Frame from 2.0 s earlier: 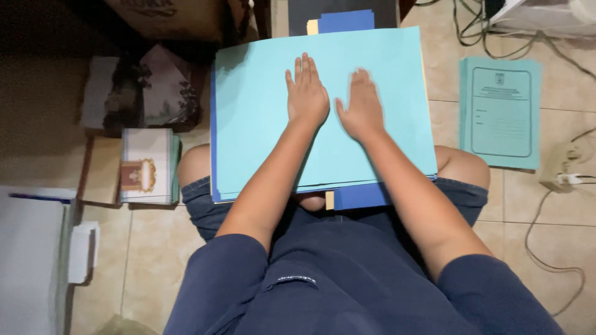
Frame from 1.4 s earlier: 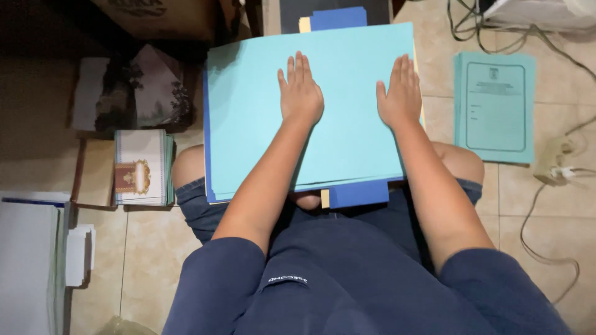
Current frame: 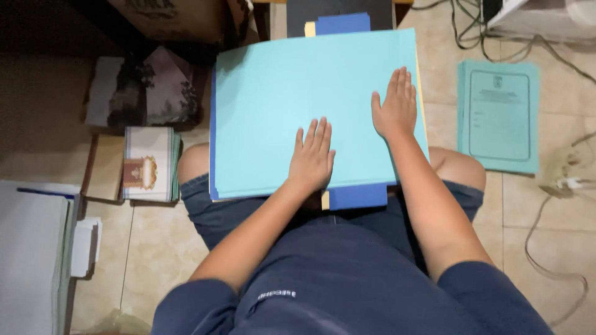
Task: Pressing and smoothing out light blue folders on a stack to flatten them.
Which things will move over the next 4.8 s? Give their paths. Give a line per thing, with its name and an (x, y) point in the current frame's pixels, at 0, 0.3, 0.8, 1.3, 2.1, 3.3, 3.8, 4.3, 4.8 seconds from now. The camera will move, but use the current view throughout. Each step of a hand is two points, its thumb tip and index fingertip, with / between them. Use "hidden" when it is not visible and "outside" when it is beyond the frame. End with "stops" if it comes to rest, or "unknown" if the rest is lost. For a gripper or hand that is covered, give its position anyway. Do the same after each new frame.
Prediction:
light blue folder with printed cover: (500, 116) (500, 116) (500, 116) (500, 116) (511, 105) (509, 95) (407, 88) (363, 98) (362, 99)
left hand: (332, 151)/(328, 126) (317, 65)/(306, 39) (326, 106)/(318, 82) (326, 100)/(320, 77) (328, 100)/(323, 75) (327, 102)/(322, 77) (327, 102)/(323, 79) (327, 99)/(316, 81) (329, 103)/(317, 81)
right hand: (375, 93)/(397, 72) (380, 97)/(405, 73) (382, 89)/(400, 68) (483, 124)/(482, 121) (483, 122)/(482, 121) (492, 100)/(496, 99) (444, 116)/(464, 107) (406, 138)/(420, 111) (406, 136)/(420, 110)

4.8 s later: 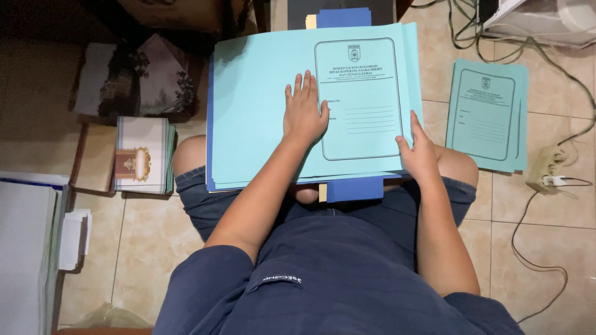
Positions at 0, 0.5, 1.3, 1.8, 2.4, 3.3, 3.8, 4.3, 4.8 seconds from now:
light blue folder with printed cover: (359, 99) (357, 100) (331, 103) (321, 105) (314, 106) stops
left hand: (324, 101)/(313, 79) (324, 104)/(312, 80) (247, 69)/(260, 59) (318, 94)/(315, 79) (319, 98)/(315, 76) (321, 98)/(317, 77) (333, 106)/(317, 75) (333, 101)/(316, 71) (333, 104)/(318, 75)
right hand: (399, 137)/(413, 112) (388, 139)/(406, 114) (316, 148)/(320, 111) (337, 135)/(325, 107) (357, 122)/(355, 98) (418, 156)/(407, 138) (379, 75)/(393, 52) (383, 116)/(395, 92) (388, 69)/(400, 47)

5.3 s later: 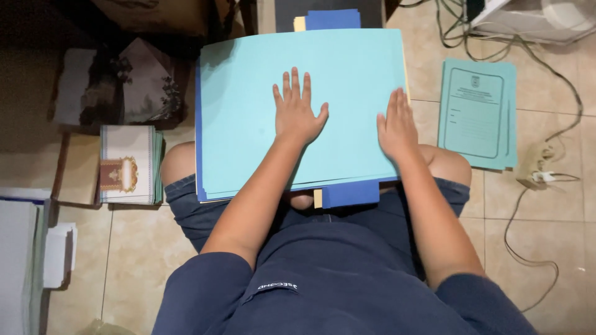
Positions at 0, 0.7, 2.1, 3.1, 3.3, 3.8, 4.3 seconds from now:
left hand: (326, 104)/(306, 77) (324, 104)/(307, 79) (280, 89)/(278, 65) (285, 86)/(281, 65) (286, 85)/(282, 66) (289, 96)/(291, 74) (315, 102)/(304, 74)
right hand: (381, 116)/(394, 93) (379, 111)/(394, 92) (304, 160)/(310, 130) (296, 128)/(299, 97) (285, 69)/(293, 43) (374, 90)/(390, 69) (372, 91)/(391, 68)

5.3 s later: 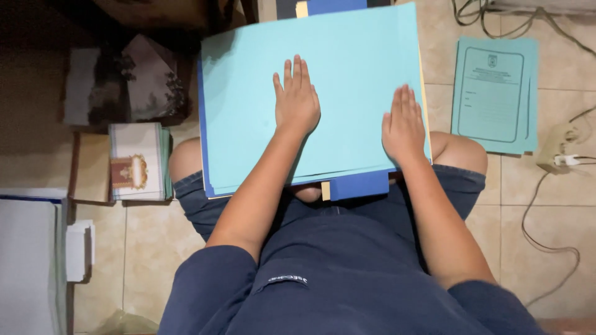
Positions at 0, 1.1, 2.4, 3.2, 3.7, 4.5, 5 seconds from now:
left hand: (311, 88)/(299, 62) (275, 77)/(267, 54) (317, 69)/(302, 44) (320, 106)/(307, 80) (320, 95)/(311, 71) (309, 108)/(302, 79) (320, 65)/(301, 40)
right hand: (388, 115)/(401, 90) (305, 129)/(304, 99) (378, 85)/(402, 63) (379, 86)/(403, 65) (377, 87)/(397, 67) (376, 35)/(389, 13) (381, 96)/(392, 72)

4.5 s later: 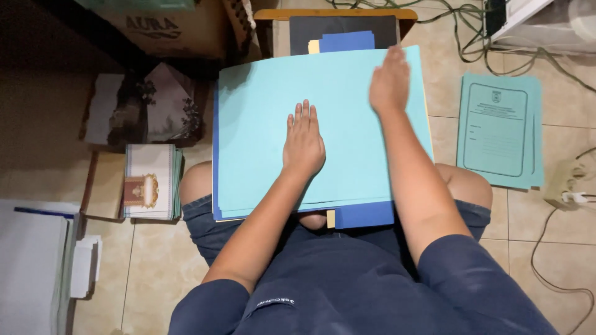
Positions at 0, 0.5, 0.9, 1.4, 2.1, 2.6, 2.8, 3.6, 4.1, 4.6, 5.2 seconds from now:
light blue folder with printed cover: (495, 129) (495, 129) (495, 129) (495, 129) (495, 129) (495, 129) (495, 129) (505, 126) (496, 131) (520, 131) (422, 127)
left hand: (314, 135)/(309, 108) (326, 94)/(309, 71) (326, 90)/(309, 66) (331, 116)/(319, 93) (327, 119)/(318, 97) (330, 118)/(322, 94) (330, 118)/(322, 94) (326, 117)/(319, 94) (327, 118)/(322, 94) (326, 118)/(321, 95) (321, 115)/(318, 93)
right hand: (381, 68)/(394, 48) (385, 126)/(396, 104) (389, 140)/(400, 117) (387, 158)/(403, 136) (394, 146)/(403, 122) (476, 145)/(489, 143) (462, 146)/(483, 139) (486, 148)/(484, 147) (470, 142)/(481, 147) (529, 130)/(530, 122) (455, 147)/(463, 141)

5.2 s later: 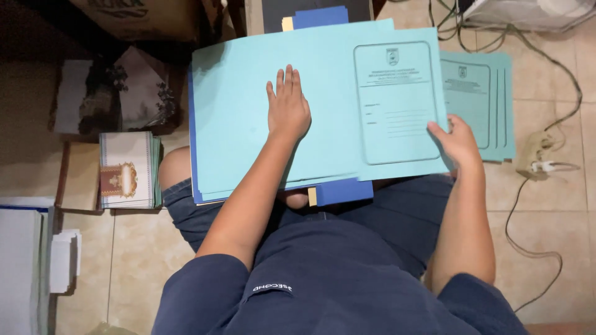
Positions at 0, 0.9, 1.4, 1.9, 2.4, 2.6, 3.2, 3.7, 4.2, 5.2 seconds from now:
light blue folder with printed cover: (398, 103) (345, 100) (343, 101) (345, 90) (298, 112) (304, 113) (309, 109) stops
left hand: (300, 95)/(296, 73) (302, 99)/(295, 77) (302, 100)/(296, 79) (300, 99)/(299, 79) (172, 84)/(192, 67) (255, 105)/(242, 83) (311, 82)/(299, 58) (314, 92)/(306, 70) (319, 120)/(308, 96) (310, 100)/(303, 78)
right hand: (431, 124)/(438, 118) (396, 122)/(398, 105) (378, 126)/(394, 104) (346, 115)/(333, 106) (314, 134)/(303, 113) (327, 134)/(307, 112) (337, 130)/(318, 105) (338, 128)/(320, 105) (340, 122)/(323, 97) (334, 121)/(324, 99)

